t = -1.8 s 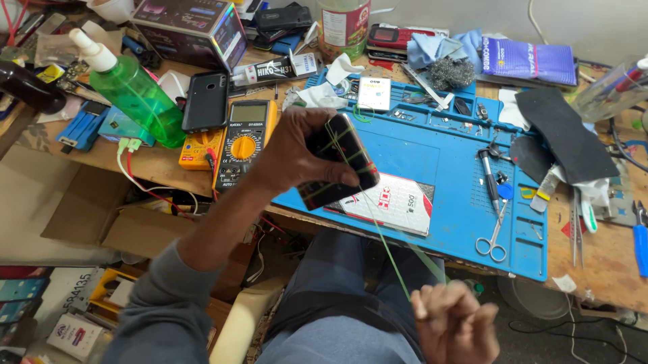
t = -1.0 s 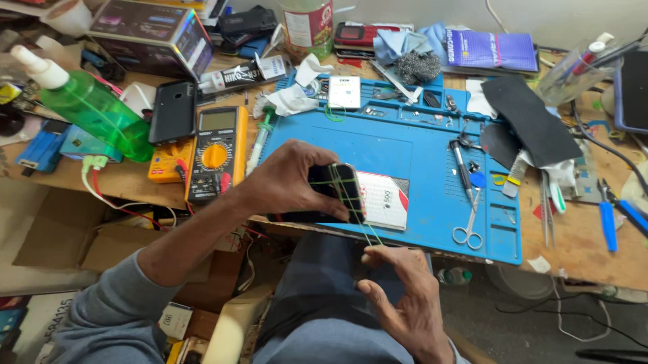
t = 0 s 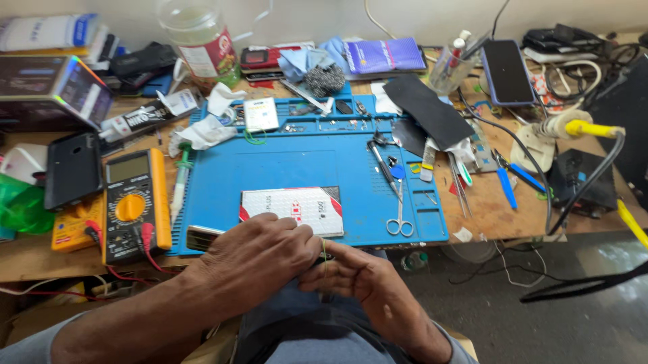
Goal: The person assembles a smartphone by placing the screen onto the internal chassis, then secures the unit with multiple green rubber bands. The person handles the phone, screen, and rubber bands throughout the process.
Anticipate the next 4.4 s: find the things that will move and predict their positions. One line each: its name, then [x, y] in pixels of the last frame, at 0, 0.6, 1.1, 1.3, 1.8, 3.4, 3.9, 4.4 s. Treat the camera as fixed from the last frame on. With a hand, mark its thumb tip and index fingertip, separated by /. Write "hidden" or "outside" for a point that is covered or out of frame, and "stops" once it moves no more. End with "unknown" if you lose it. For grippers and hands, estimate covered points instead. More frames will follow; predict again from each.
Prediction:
black smartphone with printed screen film: [228, 243] [285, 206] [301, 215] [305, 201] [304, 203] [246, 168] [235, 169] [245, 180]
green rubber band: [324, 250] [308, 175] [309, 170] [296, 159] [289, 160] [215, 182] [206, 188] [211, 191]
green rubber band: hidden hidden hidden hidden hidden hidden [300, 107] [325, 139]
green rubber band: hidden hidden hidden hidden hidden hidden [290, 115] [325, 155]
left hand: [297, 261]/[297, 253] [311, 200]/[304, 176] [311, 177]/[307, 150] [296, 164]/[290, 142] [266, 171]/[265, 144] [226, 186]/[216, 168] [218, 184]/[205, 166] [226, 184]/[216, 165]
right hand: [377, 274]/[313, 242] [344, 206]/[338, 184] [339, 176]/[337, 155] [333, 194]/[334, 162] [332, 193]/[317, 174] [206, 17]/[209, 9] [307, 101]/[306, 101] [328, 142]/[327, 137]

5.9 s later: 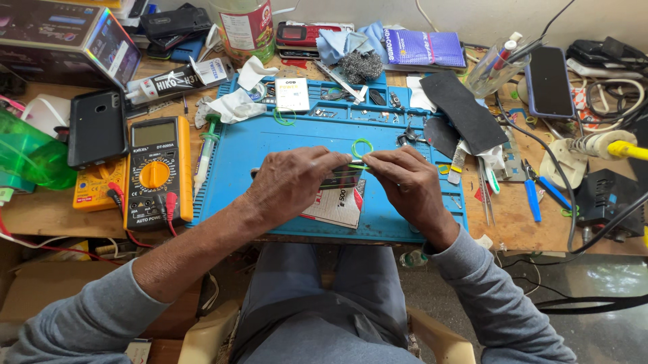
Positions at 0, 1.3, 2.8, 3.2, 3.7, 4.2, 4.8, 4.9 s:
black smartphone with printed screen film: [329, 176] [310, 184] [258, 150] [310, 240] [270, 192] [348, 229] [301, 185] [297, 179]
green rubber band: hidden [277, 220] hidden [267, 221] [238, 221] [247, 218] [260, 215] [258, 215]
green rubber band: [357, 166] [332, 164] [408, 229] [383, 273] [353, 254] [406, 264] [358, 245] [359, 247]
left hand: [324, 175]/[346, 155] [317, 163]/[320, 149] [265, 140]/[261, 128] [335, 257]/[333, 251] [285, 184]/[289, 171] [348, 244]/[346, 229] [326, 184]/[329, 173] [321, 176]/[321, 167]
right hand: [370, 172]/[365, 159] [338, 180]/[345, 180] [515, 265]/[469, 230] [450, 296]/[378, 259] [380, 335]/[383, 304] [516, 291]/[428, 254] [361, 293]/[368, 274] [370, 292]/[374, 279]

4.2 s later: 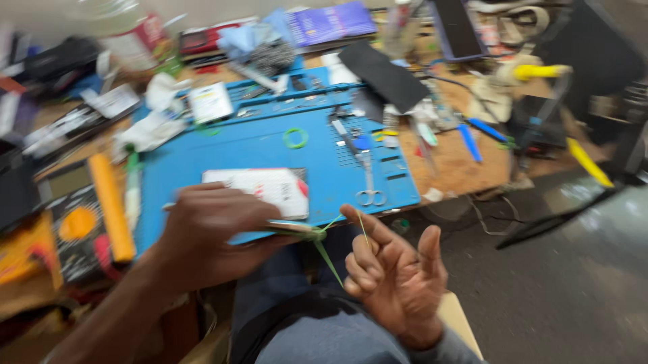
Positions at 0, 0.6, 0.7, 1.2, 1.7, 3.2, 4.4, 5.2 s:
black smartphone with printed screen film: [268, 224] [202, 194] [195, 190] [216, 214] [229, 205] [278, 209] [255, 199] [250, 207]
green rubber band: [158, 245] [164, 240] [161, 240] [150, 203] [191, 252] [300, 249] [260, 246] [246, 259]
green rubber band: [332, 243] [297, 233] [299, 235] [285, 235] [261, 184] [253, 167] [250, 145] [247, 158]
left hand: [274, 239]/[266, 225] [227, 187]/[231, 173] [218, 180]/[219, 169] [267, 222]/[254, 223] [255, 190]/[261, 177] [228, 181]/[225, 155] [225, 176]/[250, 164] [222, 182]/[250, 165]
right hand: [434, 239]/[354, 226] [310, 280]/[315, 259] [318, 277]/[322, 262] [359, 254]/[304, 215] [288, 219]/[293, 212] [310, 195]/[292, 175] [277, 144]/[277, 146] [273, 152]/[263, 159]

